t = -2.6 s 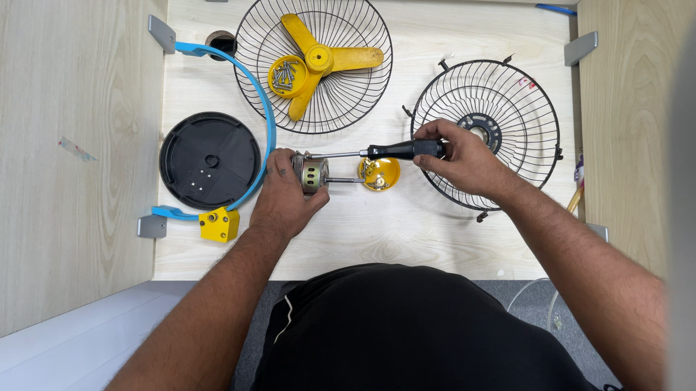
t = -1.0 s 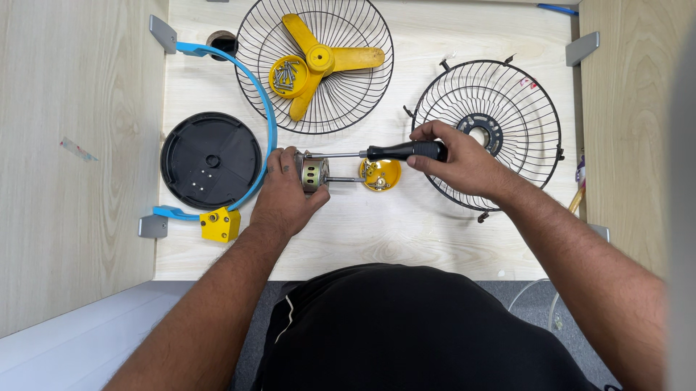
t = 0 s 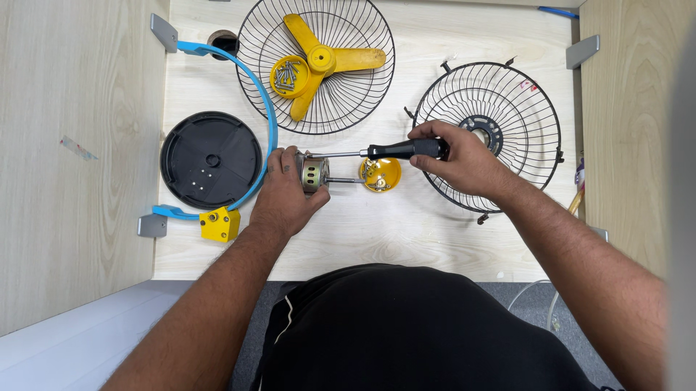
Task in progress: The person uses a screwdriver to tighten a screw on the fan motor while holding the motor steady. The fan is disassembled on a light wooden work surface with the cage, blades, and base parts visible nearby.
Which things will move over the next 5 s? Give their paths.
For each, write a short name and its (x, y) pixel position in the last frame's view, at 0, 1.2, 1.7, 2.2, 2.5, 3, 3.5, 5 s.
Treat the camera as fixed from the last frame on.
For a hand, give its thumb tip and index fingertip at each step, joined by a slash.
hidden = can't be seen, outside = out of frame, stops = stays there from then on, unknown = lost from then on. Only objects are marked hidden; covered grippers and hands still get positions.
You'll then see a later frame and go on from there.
black-handled screwdriver: (385, 151) (381, 144) (379, 137) (381, 140) (378, 137) (374, 140) stops
left hand: (324, 192)/(289, 149) (329, 195)/(296, 154) (330, 194)/(294, 155) (331, 194)/(292, 157) (329, 195)/(297, 152) (328, 193)/(304, 153) stops
right hand: (416, 158)/(416, 139) (409, 144)/(413, 123) (405, 134)/(406, 112) (408, 132)/(410, 117) (407, 136)/(403, 110) (434, 121)/(400, 105) (441, 126)/(406, 105) (434, 127)/(402, 106)

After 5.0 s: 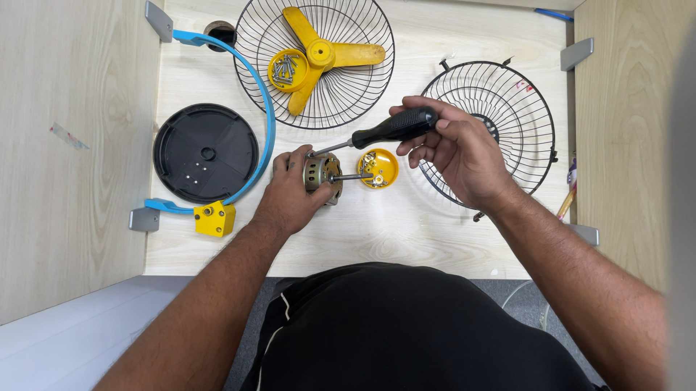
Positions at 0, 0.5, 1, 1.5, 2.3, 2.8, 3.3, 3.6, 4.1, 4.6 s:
right hand: (442, 123)/(408, 100) (444, 124)/(409, 100) (431, 120)/(404, 102) (435, 114)/(407, 103) (445, 110)/(412, 91) (441, 110)/(410, 98) (433, 108)/(414, 110) (436, 105)/(410, 99) (421, 119)/(417, 109) (417, 130)/(405, 97)

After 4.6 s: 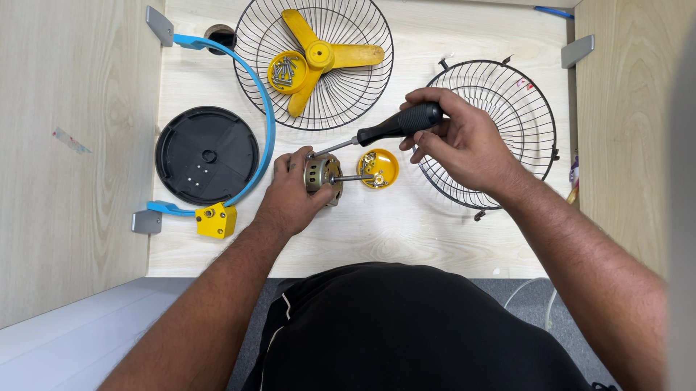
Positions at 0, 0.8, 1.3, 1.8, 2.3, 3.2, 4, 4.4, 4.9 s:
right hand: (417, 131)/(405, 98) (423, 115)/(412, 104) (437, 118)/(414, 74) (426, 109)/(403, 94) (433, 105)/(409, 95) (431, 113)/(414, 94) (420, 125)/(413, 98) (430, 127)/(411, 108) (418, 118)/(409, 106)

